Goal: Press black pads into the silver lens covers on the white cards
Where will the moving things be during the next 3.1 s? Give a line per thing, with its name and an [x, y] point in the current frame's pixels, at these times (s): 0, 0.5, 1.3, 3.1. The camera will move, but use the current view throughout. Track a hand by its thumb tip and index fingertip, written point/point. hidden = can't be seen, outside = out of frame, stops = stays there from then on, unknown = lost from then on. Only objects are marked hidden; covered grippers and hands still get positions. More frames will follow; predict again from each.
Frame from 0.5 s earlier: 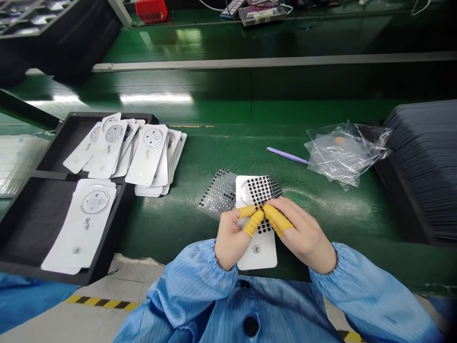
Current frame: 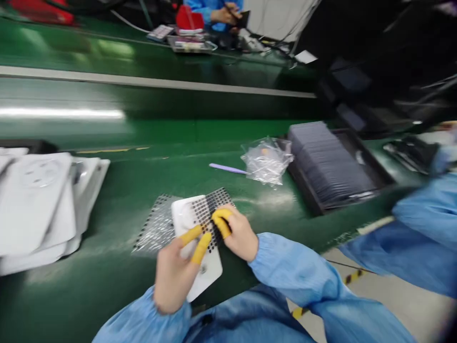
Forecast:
white card with silver lens cover: [196, 248] [202, 244] [215, 236] [91, 202]
right hand: [222, 217]/[213, 218] [227, 229]/[220, 225] [221, 255]/[210, 245] [69, 173]/[90, 176]

